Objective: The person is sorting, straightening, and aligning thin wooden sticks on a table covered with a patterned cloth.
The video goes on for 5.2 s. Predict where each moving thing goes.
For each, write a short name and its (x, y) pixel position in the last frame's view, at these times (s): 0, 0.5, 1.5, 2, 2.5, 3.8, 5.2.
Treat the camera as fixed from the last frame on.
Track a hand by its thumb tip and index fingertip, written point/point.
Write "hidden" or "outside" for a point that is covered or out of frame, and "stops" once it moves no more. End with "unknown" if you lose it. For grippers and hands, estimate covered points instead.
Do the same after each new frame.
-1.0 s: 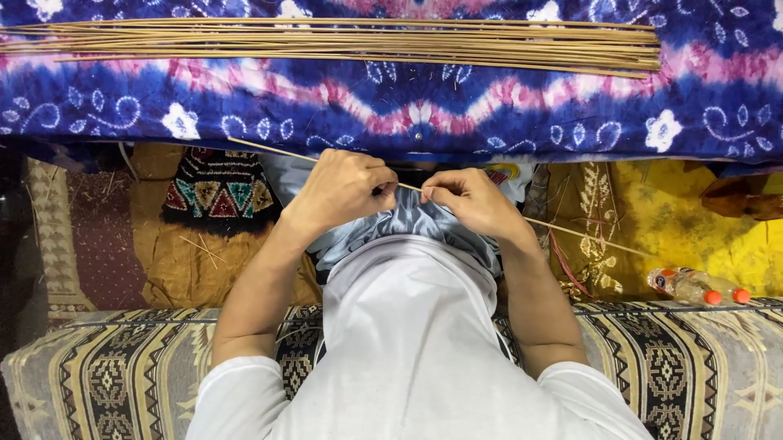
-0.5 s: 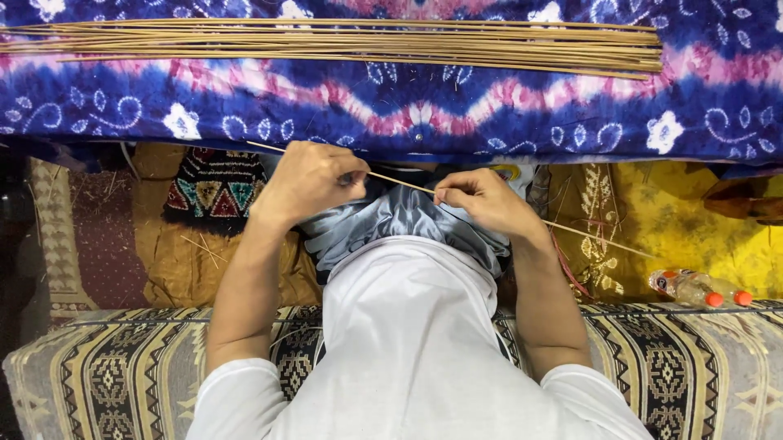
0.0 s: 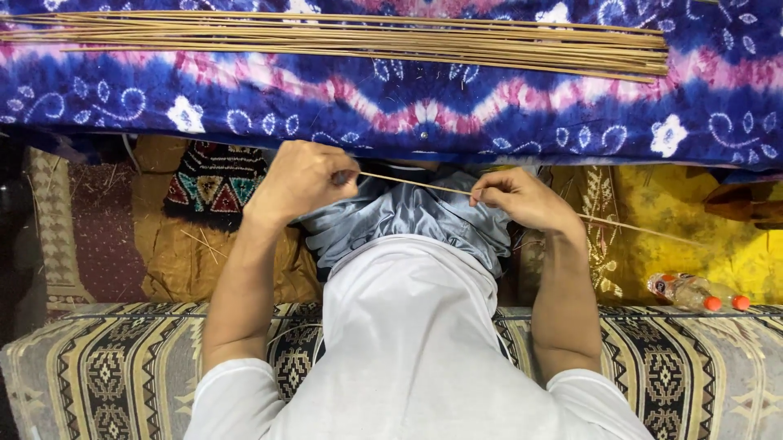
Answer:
thin wooden stick: (495, 199) (491, 214) (473, 208) (472, 215) (472, 210) (476, 209) (496, 210)
left hand: (354, 179)/(346, 181) (385, 186)/(375, 197) (380, 182)/(369, 192) (398, 197)/(391, 205) (371, 175)/(362, 181) (366, 178)/(358, 183) (344, 167)/(342, 170)
right hand: (480, 197)/(469, 206) (435, 201)/(431, 213) (424, 199)/(427, 211) (425, 201)/(425, 215) (432, 197)/(430, 209) (451, 201)/(452, 214) (464, 203)/(466, 218)

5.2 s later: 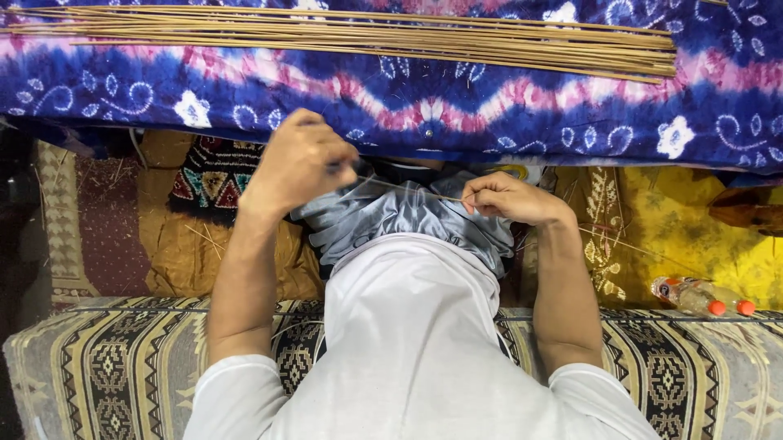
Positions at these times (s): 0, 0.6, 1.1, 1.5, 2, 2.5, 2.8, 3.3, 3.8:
thin wooden stick: (502, 209) (466, 181) (409, 174) (409, 173) (412, 175) (401, 171) (400, 178) (394, 176) (392, 175)
left hand: (349, 164)/(348, 166) (412, 149)/(416, 130) (340, 115)/(358, 123) (353, 123)/(368, 127) (369, 133)/(385, 141) (356, 129)/(371, 138) (353, 131)/(371, 143) (356, 138)/(373, 149) (346, 129)/(364, 137)
right hand: (469, 202)/(470, 217) (428, 156)/(422, 166) (417, 178)/(415, 192) (427, 183)/(424, 198) (392, 162)/(391, 177) (402, 173)/(401, 187) (404, 180)/(405, 196) (380, 164)/(382, 183) (405, 181)/(406, 197)

